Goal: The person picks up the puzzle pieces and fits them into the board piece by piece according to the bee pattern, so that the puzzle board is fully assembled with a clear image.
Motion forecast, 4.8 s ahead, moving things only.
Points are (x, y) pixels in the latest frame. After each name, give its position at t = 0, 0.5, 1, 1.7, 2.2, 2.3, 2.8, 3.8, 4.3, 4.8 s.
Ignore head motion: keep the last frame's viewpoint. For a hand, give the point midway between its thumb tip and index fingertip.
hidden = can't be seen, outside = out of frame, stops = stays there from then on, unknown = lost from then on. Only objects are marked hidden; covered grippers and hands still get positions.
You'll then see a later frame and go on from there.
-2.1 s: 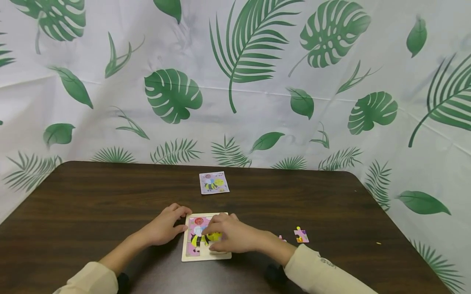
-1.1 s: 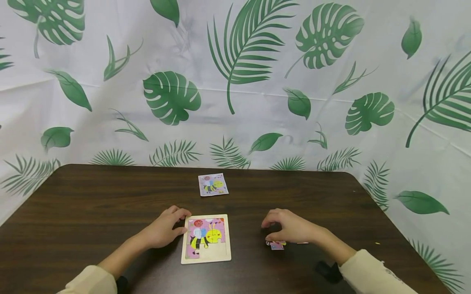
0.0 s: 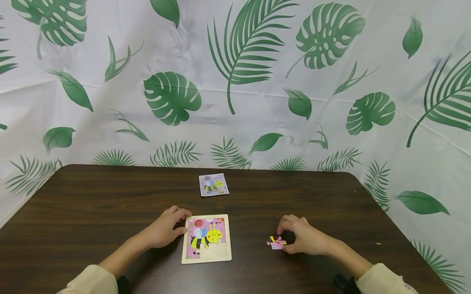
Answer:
pink puzzle piece with bee legs: (277, 243) (276, 243) (276, 243) (260, 239) (236, 240) (230, 241) (208, 247) (206, 252) stops
right hand: (282, 243) (282, 243) (282, 244) (267, 239) (243, 241) (238, 242) (219, 248) (211, 251) stops

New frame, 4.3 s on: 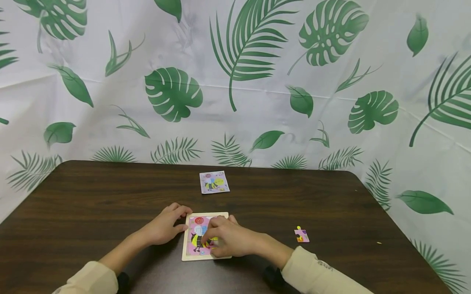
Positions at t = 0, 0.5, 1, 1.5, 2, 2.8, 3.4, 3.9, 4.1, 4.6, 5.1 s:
pink corner puzzle piece with yellow tab: (302, 235) (302, 235) (302, 235) (302, 235) (302, 235) (301, 235) (301, 235) (300, 234) (297, 233) (280, 230) (252, 236)
right hand: (210, 249) (210, 248) (221, 242) (242, 235) (271, 229) (302, 233) (305, 236) (304, 236) (301, 234) (284, 232) (257, 237)

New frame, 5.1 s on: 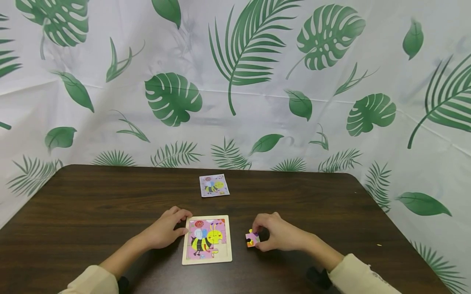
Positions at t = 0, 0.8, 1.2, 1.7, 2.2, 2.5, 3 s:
pink corner puzzle piece with yellow tab: (252, 238) (222, 249) stops
right hand: (257, 240) (226, 249) stops

